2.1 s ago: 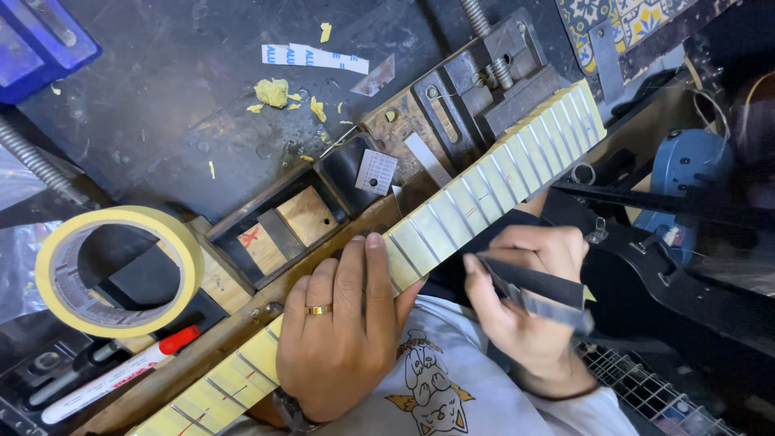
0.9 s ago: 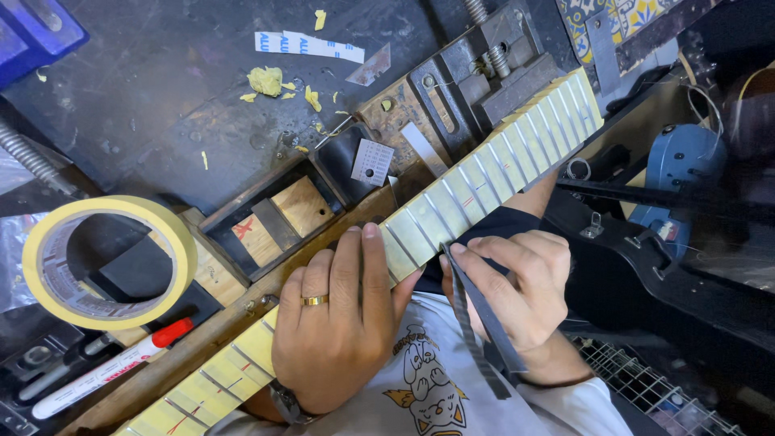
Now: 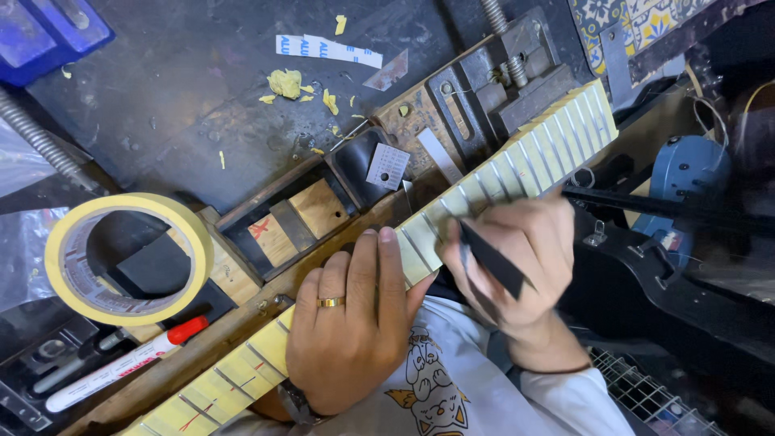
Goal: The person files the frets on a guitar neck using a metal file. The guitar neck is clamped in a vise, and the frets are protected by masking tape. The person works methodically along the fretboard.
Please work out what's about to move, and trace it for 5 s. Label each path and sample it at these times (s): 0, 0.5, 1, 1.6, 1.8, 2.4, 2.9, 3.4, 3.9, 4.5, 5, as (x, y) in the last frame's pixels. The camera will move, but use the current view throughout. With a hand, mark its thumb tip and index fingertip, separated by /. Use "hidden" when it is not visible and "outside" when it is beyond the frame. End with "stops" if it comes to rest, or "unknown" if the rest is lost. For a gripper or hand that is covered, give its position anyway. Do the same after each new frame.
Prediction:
fret file with folded dark sandpaper strip: (489, 259) (476, 224) (503, 263) (494, 239) (492, 242) (534, 257) (479, 187) (526, 235) (519, 276) (547, 311) (496, 317)
right hand: (440, 224)/(463, 227) (433, 195)/(460, 206) (449, 229)/(476, 235) (449, 217)/(472, 223) (443, 207)/(468, 210) (466, 224)/(492, 237) (445, 179)/(472, 205) (456, 216)/(486, 221) (470, 235)/(486, 247) (488, 259)/(504, 258) (458, 260)/(467, 257)

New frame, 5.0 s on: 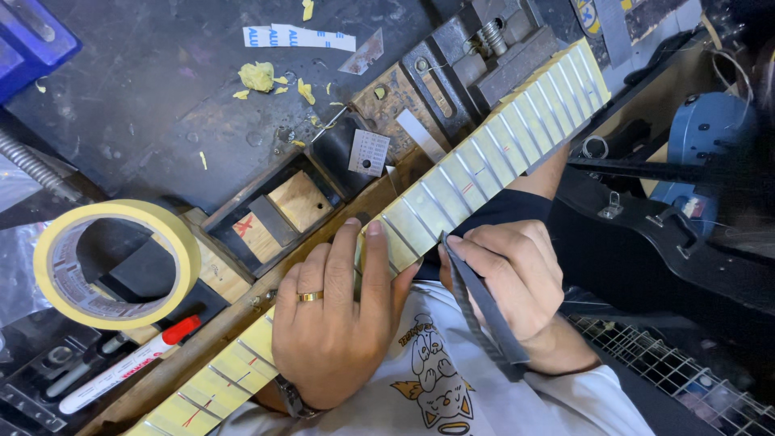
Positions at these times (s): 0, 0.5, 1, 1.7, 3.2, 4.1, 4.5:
fret file with folded dark sandpaper strip: (483, 302) (464, 268) (492, 283) (484, 263) (620, 262) (551, 264) (536, 265)
left hand: (418, 269)/(375, 227) (416, 270)/(376, 226) (414, 266)/(374, 223) (417, 264)/(374, 222) (426, 254)/(380, 215) (436, 252)/(379, 214) (429, 249)/(376, 212)
right hand: (443, 246)/(451, 242) (435, 236)/(446, 221) (444, 228)/(459, 227) (434, 225)/(454, 213) (553, 261)/(557, 263) (482, 242)/(484, 240) (475, 233)/(476, 230)

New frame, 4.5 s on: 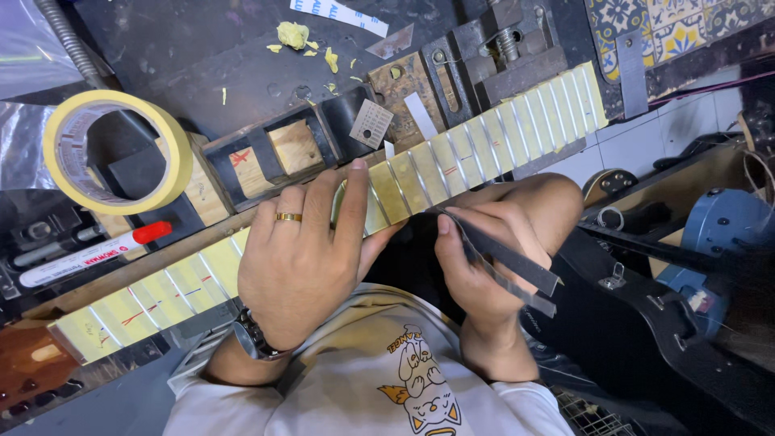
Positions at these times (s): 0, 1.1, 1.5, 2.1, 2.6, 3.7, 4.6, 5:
fret file with folded dark sandpaper strip: (499, 256) (494, 267) (501, 260) (503, 254) (489, 214) (521, 229) (493, 221) (478, 202)
right hand: (448, 211)/(450, 210) (434, 206)/(443, 218) (437, 205)/(442, 219) (435, 197)/(442, 211) (425, 173)/(435, 180) (448, 194)/(454, 199) (425, 171)/(433, 198) (411, 166)/(430, 166)

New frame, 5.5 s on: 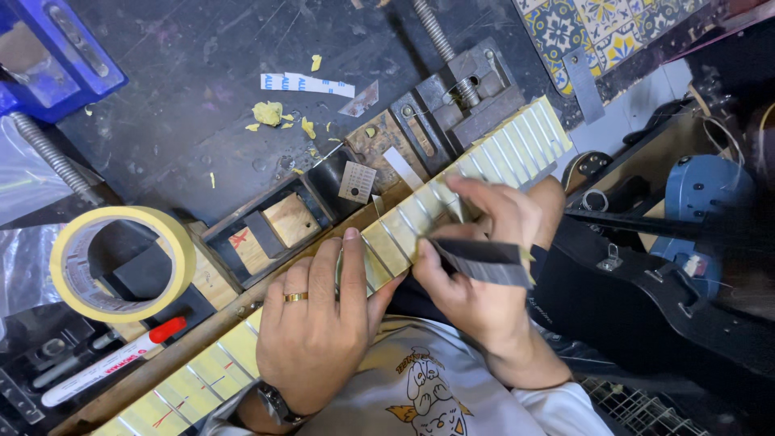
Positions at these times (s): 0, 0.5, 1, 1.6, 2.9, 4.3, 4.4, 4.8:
fret file with folded dark sandpaper strip: (482, 259) (485, 275) (486, 274) (472, 245) (492, 276) (495, 261) (475, 225) (495, 257)
right hand: (426, 240)/(462, 185) (430, 248)/(448, 218) (430, 245)/(462, 198) (416, 229)/(444, 188) (427, 249)/(434, 252) (420, 240)/(451, 241) (404, 218)/(438, 181) (417, 238)/(437, 237)

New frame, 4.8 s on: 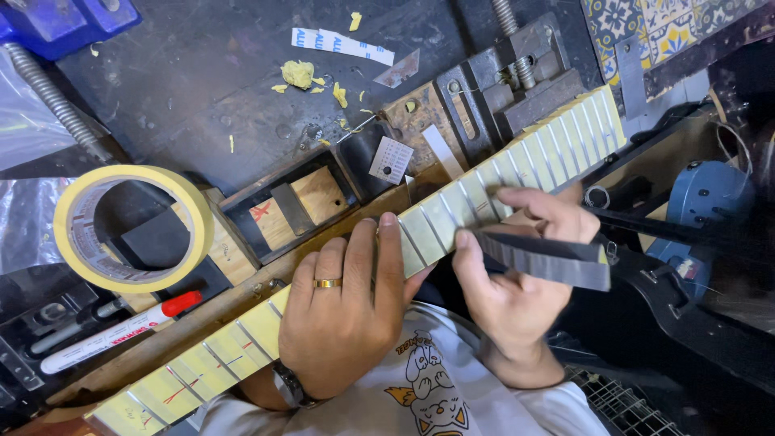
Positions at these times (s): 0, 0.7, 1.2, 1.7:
fret file with folded dark sandpaper strip: (545, 257) (580, 275) (527, 253) (477, 206)
left hand: (430, 275)/(387, 217) (439, 269)/(390, 219) (448, 270)/(392, 222) (457, 277)/(393, 231)
right hand: (460, 228)/(480, 229) (516, 267)/(530, 250) (479, 256)/(492, 260) (445, 221)/(452, 229)

